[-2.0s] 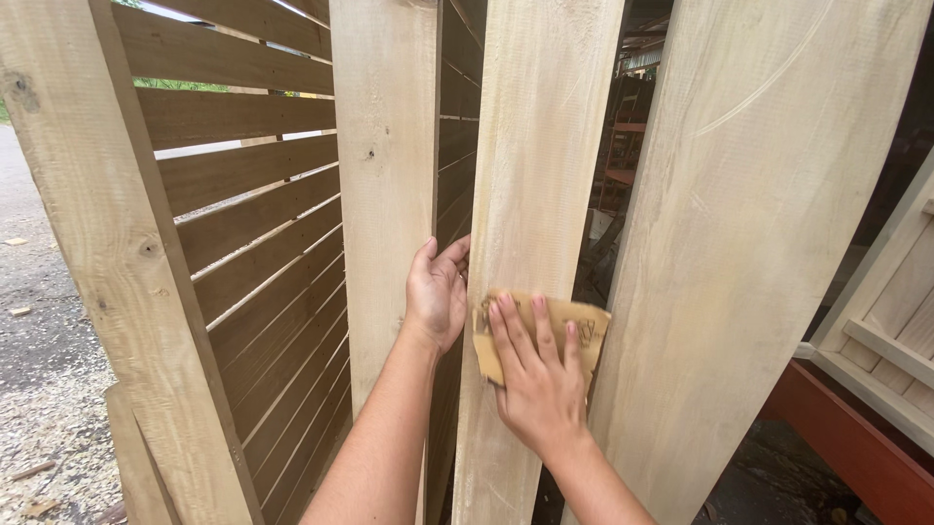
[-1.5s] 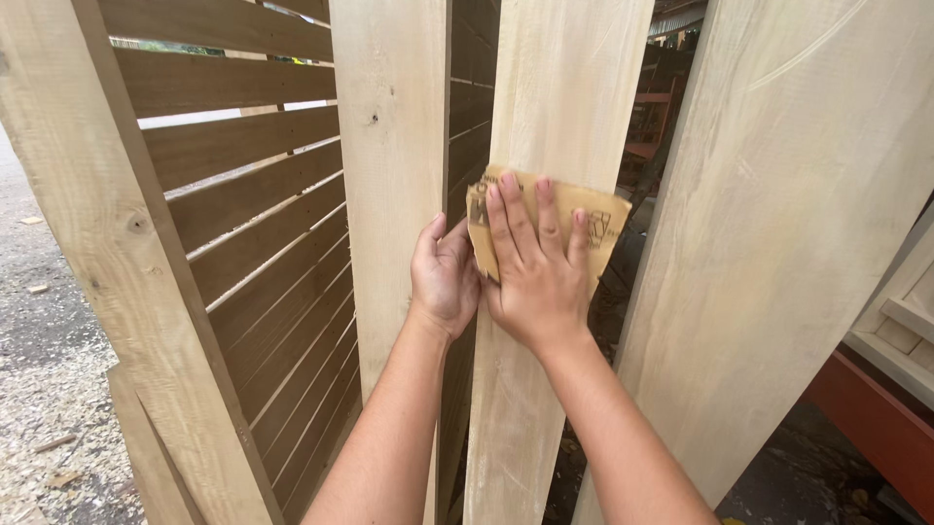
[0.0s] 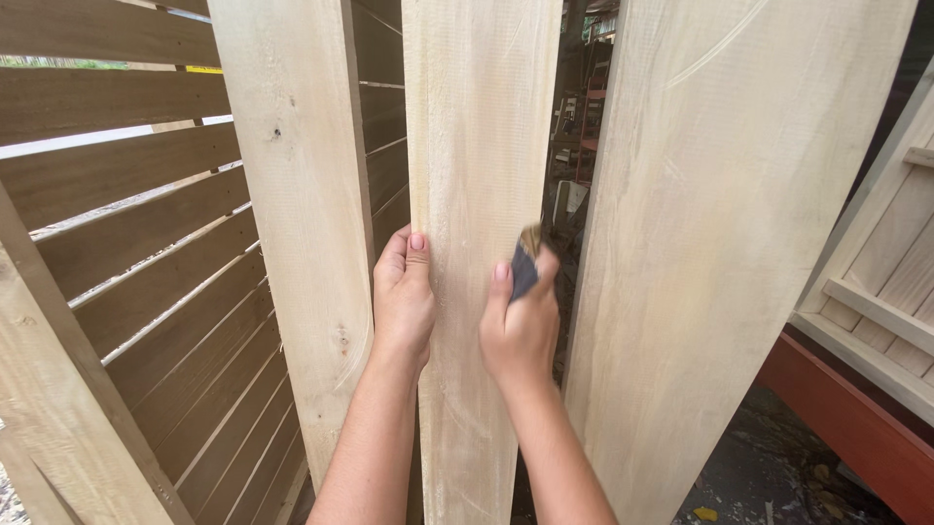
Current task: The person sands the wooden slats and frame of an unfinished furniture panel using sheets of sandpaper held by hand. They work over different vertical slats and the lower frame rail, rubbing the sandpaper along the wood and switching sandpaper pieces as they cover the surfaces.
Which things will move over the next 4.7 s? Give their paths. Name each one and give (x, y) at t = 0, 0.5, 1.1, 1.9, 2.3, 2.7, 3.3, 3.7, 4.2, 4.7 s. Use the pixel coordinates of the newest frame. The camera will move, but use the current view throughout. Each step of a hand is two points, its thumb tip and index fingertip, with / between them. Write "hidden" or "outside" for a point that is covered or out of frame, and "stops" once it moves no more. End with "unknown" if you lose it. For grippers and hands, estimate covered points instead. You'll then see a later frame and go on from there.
tan and black sandpaper sheet: (525, 262) (530, 76) (515, 254) (517, 421) (412, 311) (446, 416) (424, 388) (412, 301) (429, 278) (436, 398)
left hand: (419, 213)/(443, 208) (416, 211)/(440, 211) (413, 211)/(436, 206) (456, 302)/(402, 248) (385, 319)/(384, 290) (458, 411)/(456, 358) (451, 409)/(443, 352) (434, 301)/(392, 262) (425, 236)/(376, 179) (420, 330)/(431, 339)
right hand: (500, 269)/(523, 252) (497, 54)/(526, 47) (488, 235)/(526, 210) (493, 414)/(500, 386) (530, 348)/(513, 327) (515, 355)/(472, 365) (515, 375)/(489, 400) (514, 353)/(498, 384) (510, 359)/(482, 384) (512, 357)/(488, 382)

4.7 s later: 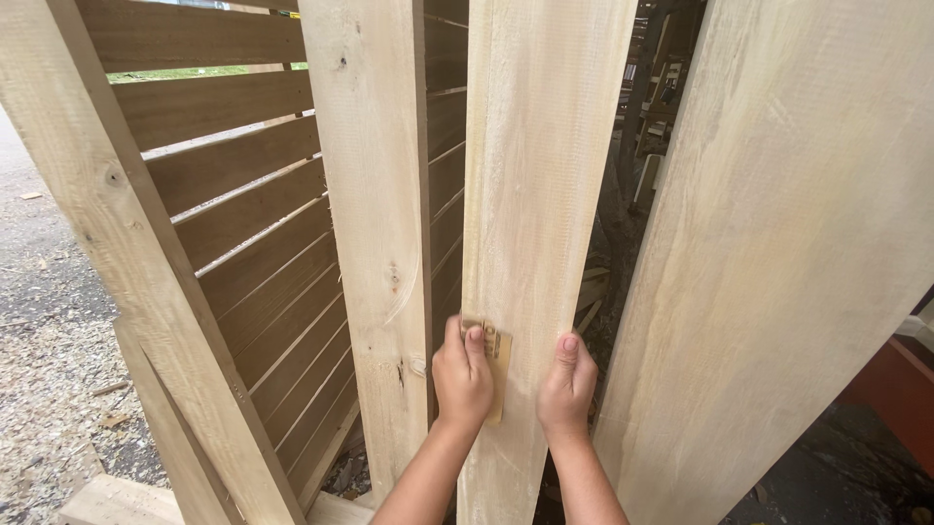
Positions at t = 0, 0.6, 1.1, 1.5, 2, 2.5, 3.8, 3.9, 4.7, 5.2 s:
tan and black sandpaper sheet: (487, 362) (483, 411) (491, 276) (498, 262) (478, 418) (503, 230) (512, 207) (505, 262) (488, 361) (510, 176)
left hand: (479, 290)/(490, 302) (463, 352)/(475, 363) (468, 203)/(483, 242) (471, 182)/(491, 199) (459, 355)/(478, 361) (474, 173)/(489, 203) (493, 178)/(477, 170) (486, 224)/(480, 216) (465, 315)/(483, 325) (483, 89)/(496, 134)
right hand: (574, 333)/(545, 356) (575, 337)/(546, 354) (573, 333)/(550, 359) (572, 331)/(548, 357) (573, 337)/(546, 354) (581, 339)/(564, 365) stops

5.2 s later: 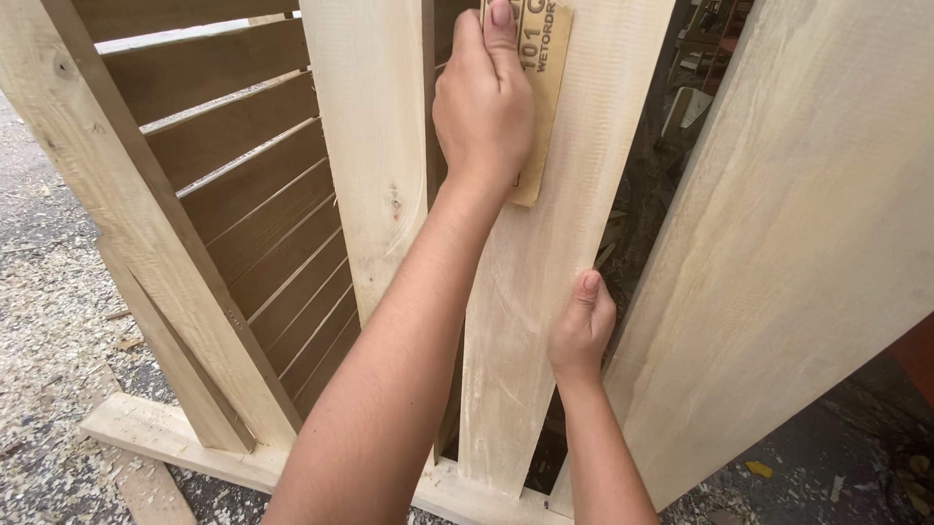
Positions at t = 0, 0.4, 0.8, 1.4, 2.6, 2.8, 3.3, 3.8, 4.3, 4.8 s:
tan and black sandpaper sheet: (534, 80) (486, 385) (520, 132) (522, 127) (486, 375) (516, 122) (486, 377) (489, 313) (520, 120) (475, 376)
left hand: outside/(520, 25) (471, 317)/(482, 340) (492, 4)/(517, 77) (497, 8)/(510, 78) (471, 302)/(483, 329) (492, 2)/(510, 68) (468, 310)/(485, 327) (514, 252)/(495, 257) (544, 43)/(509, 76) (460, 329)/(465, 352)
right hand: (595, 273)/(572, 302) (593, 274)/(565, 296) (594, 274)/(556, 290) (593, 264)/(558, 290) (584, 274)/(545, 263) (585, 265)/(542, 272) (587, 268)/(555, 286) (594, 275)/(558, 296) (592, 278)/(561, 302) (589, 265)/(563, 285)

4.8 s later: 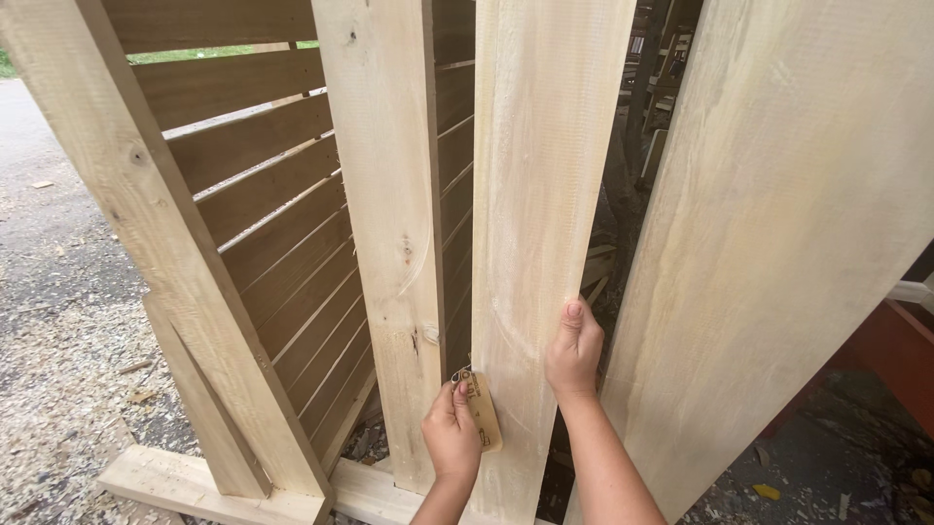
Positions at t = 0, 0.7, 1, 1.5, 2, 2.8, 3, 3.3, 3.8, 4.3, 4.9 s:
tan and black sandpaper sheet: (479, 408) (543, 378) (621, 61) (550, 272) (575, 64) (553, 251) (546, 409) (586, 79) (429, 349) (374, 116) (397, 150)
left hand: (463, 364)/(469, 386) (490, 308)/(519, 300) (453, 239)/(464, 228) (473, 211)/(503, 203) (452, 216)/(498, 219) (457, 227)/(508, 229) (400, 255)/(416, 227) (368, 235)/(375, 203) (405, 320)/(375, 250) (398, 106)/(353, 64) (399, 154)/(389, 125)
right hand: (577, 298)/(556, 317) (531, 351)/(528, 364) (698, 40)/(692, 23) (535, 289)/(543, 289) (559, 129)/(554, 58) (539, 274)/(528, 229) (543, 415)/(520, 372) (525, 155)/(557, 79) (459, 355)/(454, 340) (464, 222)/(489, 202) (495, 238)/(498, 217)

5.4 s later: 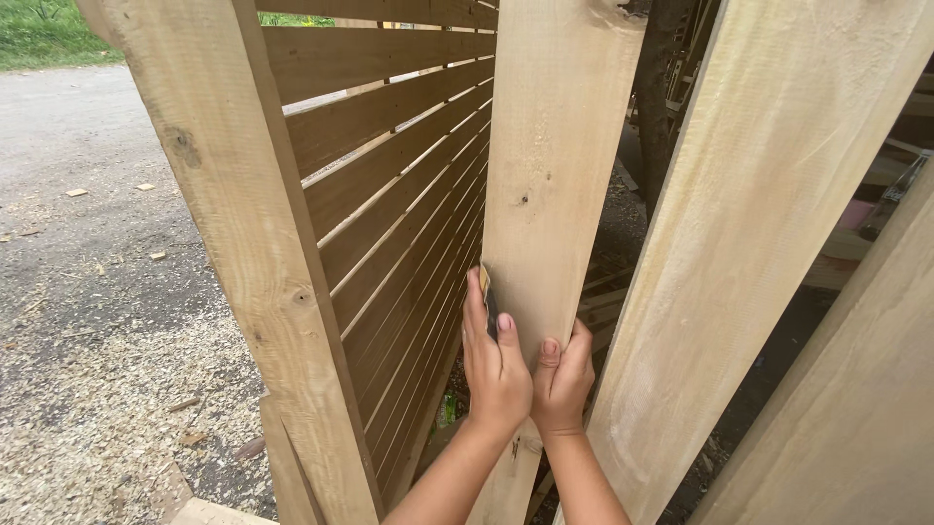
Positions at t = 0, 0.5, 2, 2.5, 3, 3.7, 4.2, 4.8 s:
tan and black sandpaper sheet: (487, 300) (482, 275) (479, 307) (476, 284) (482, 321) (485, 274) (478, 303) (479, 305)
left hand: (501, 291)/(476, 253) (495, 277)/(449, 240) (485, 307)/(491, 291) (533, 311)/(504, 249) (510, 345)/(478, 289) (506, 323)/(472, 275) (503, 333)/(467, 289) (497, 330)/(464, 290)

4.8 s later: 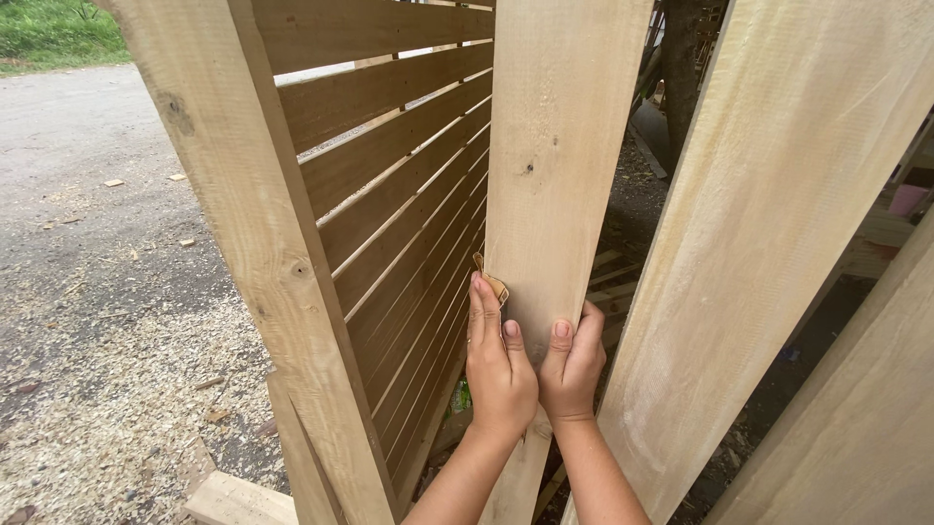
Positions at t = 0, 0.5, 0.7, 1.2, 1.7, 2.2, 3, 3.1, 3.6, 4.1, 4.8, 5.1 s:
tan and black sandpaper sheet: (490, 286) (477, 339) (481, 199) (478, 126) (475, 341) (594, 278) (546, 126) (580, 231) (580, 278) (586, 261) (579, 272) (585, 220)
left hand: (508, 312)/(475, 271) (491, 316)/(487, 287) (543, 215)/(491, 153) (557, 141)/(515, 55) (515, 364)/(521, 315) (521, 174)/(520, 175) (462, 185)/(541, 205) (463, 187)/(542, 208) (472, 191)/(562, 212) (467, 194)/(559, 204) (464, 199)/(539, 212) (465, 191)/(542, 205)
right hand: (563, 320)/(570, 299) (559, 316)/(566, 297) (560, 316)/(561, 297) (560, 316)/(563, 296) (539, 399)/(584, 346) (624, 253)/(603, 251) (510, 174)/(506, 96) (545, 251)/(537, 180) (555, 289)/(541, 231) (560, 285)/(548, 222) (555, 282)/(540, 221) (556, 247)/(544, 179)

